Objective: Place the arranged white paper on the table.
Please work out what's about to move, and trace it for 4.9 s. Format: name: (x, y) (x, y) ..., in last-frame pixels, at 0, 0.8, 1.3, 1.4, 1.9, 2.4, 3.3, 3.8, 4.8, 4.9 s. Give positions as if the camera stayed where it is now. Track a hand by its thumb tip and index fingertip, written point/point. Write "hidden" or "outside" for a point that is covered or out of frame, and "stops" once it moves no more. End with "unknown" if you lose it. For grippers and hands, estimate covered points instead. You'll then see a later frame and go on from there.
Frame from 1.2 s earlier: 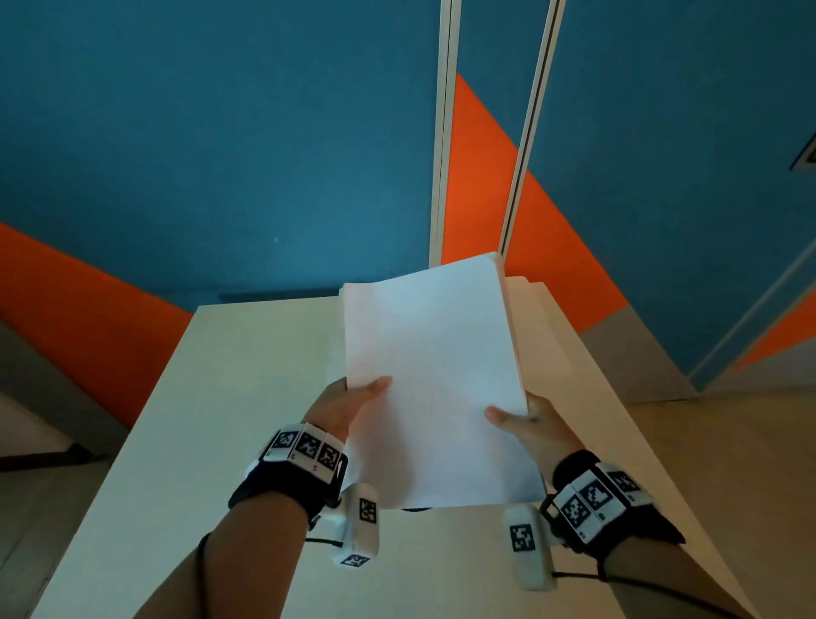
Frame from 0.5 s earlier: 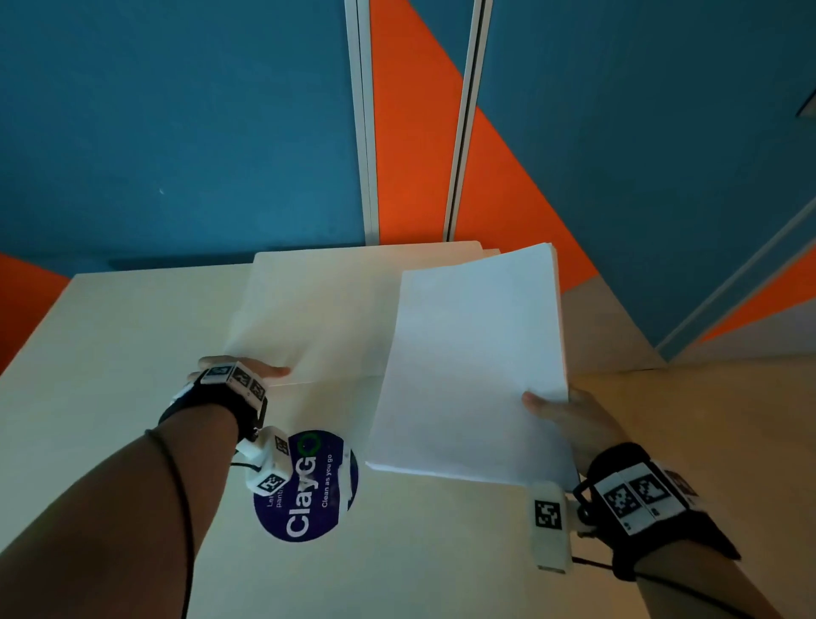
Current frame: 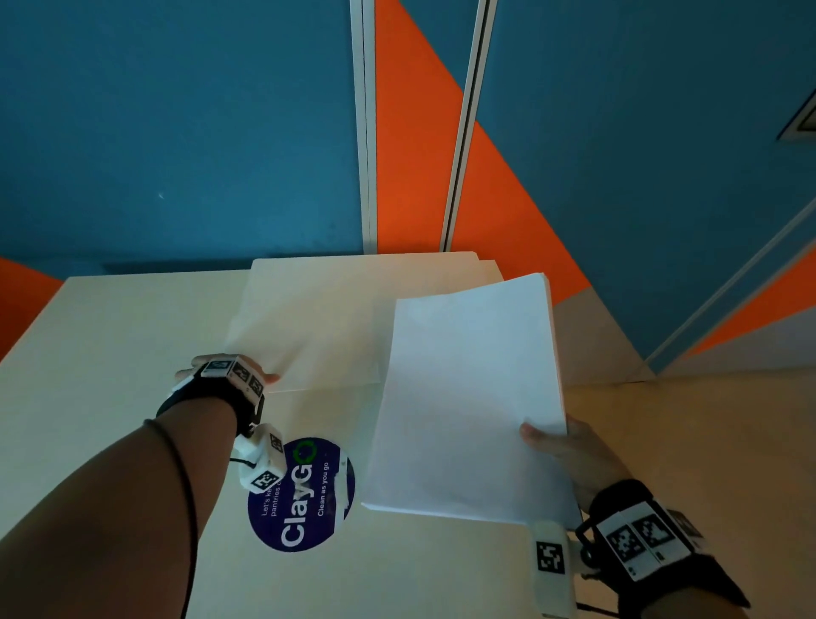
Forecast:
stack of white paper: (469, 400) (468, 397) (418, 480) (405, 512) (350, 599) (335, 565) (333, 560) (328, 569) hidden hidden
cream manila folder: (354, 322) (331, 348) outside outside outside outside hidden outside outside outside
left hand: (281, 378)/(243, 370) (220, 399)/(207, 402) outside/(2, 580) outside outside outside outside outside outside/(286, 577) outside/(276, 563)
right hand: (507, 421)/(508, 422) (516, 427)/(511, 422) (479, 527)/(477, 508) (469, 560)/(468, 537) outside/(420, 606) (388, 595)/(402, 563) (392, 597)/(429, 545) (394, 597)/(433, 530) (457, 497)/(467, 471) (423, 516)/(443, 491)

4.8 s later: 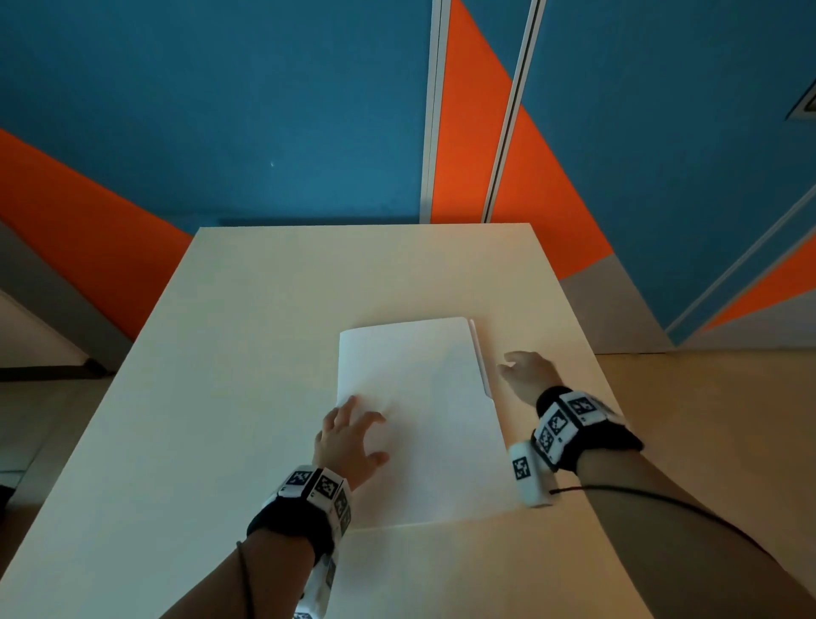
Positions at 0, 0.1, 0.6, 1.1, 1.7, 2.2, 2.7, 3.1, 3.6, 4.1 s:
cream manila folder: (421, 419) (420, 420) (412, 418) (410, 419) hidden hidden hidden hidden (444, 263) (444, 263)
left hand: (386, 451)/(384, 413) (389, 452)/(377, 404) (382, 440)/(339, 392) (373, 437)/(317, 403) unknown
right hand: (501, 366)/(507, 357) (476, 381)/(488, 373) (480, 391)/(486, 374) (474, 400)/(487, 375) unknown

